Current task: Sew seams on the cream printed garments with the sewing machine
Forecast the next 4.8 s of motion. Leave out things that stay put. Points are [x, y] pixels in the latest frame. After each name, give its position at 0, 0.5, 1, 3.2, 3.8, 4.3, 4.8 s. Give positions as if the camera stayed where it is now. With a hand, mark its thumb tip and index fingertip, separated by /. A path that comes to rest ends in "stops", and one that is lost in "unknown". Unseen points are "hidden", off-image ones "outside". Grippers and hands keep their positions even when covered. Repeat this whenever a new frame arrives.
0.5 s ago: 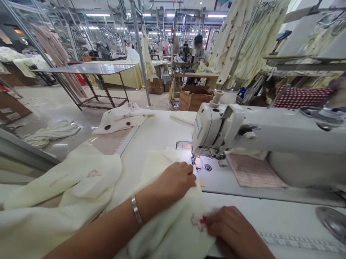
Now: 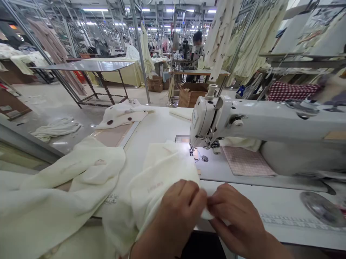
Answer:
cream printed garment: [154, 191] [158, 172] [156, 160] hidden [106, 204] [143, 188] [149, 202]
left hand: [202, 202]/[207, 198] [200, 204]/[195, 189] [188, 170]/[191, 169] unknown
right hand: [216, 214]/[213, 222] [208, 192]/[200, 191] [198, 167]/[193, 167] unknown

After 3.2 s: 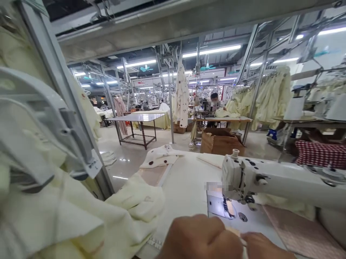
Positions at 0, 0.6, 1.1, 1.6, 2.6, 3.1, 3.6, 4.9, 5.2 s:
cream printed garment: hidden [186, 224] [182, 237] [190, 256] outside [192, 257] [191, 256] [189, 208] [189, 204]

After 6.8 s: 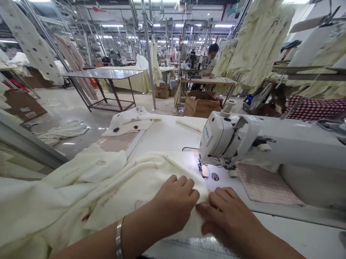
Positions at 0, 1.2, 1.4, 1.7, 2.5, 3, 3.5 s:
cream printed garment: [138, 196] [150, 181] [150, 177] [152, 175] [161, 196] [168, 211] [172, 210]
left hand: [189, 204]/[190, 203] [199, 197]/[203, 188] [198, 190]/[201, 183] [198, 186]/[201, 179] [208, 242]/[216, 232] [200, 192]/[201, 183] [200, 189]/[199, 179]
right hand: [202, 220]/[203, 210] [212, 174]/[213, 174] [209, 169]/[210, 166] [211, 169]/[211, 170] [210, 177]/[214, 182] [206, 201]/[202, 177] [211, 196]/[205, 173]

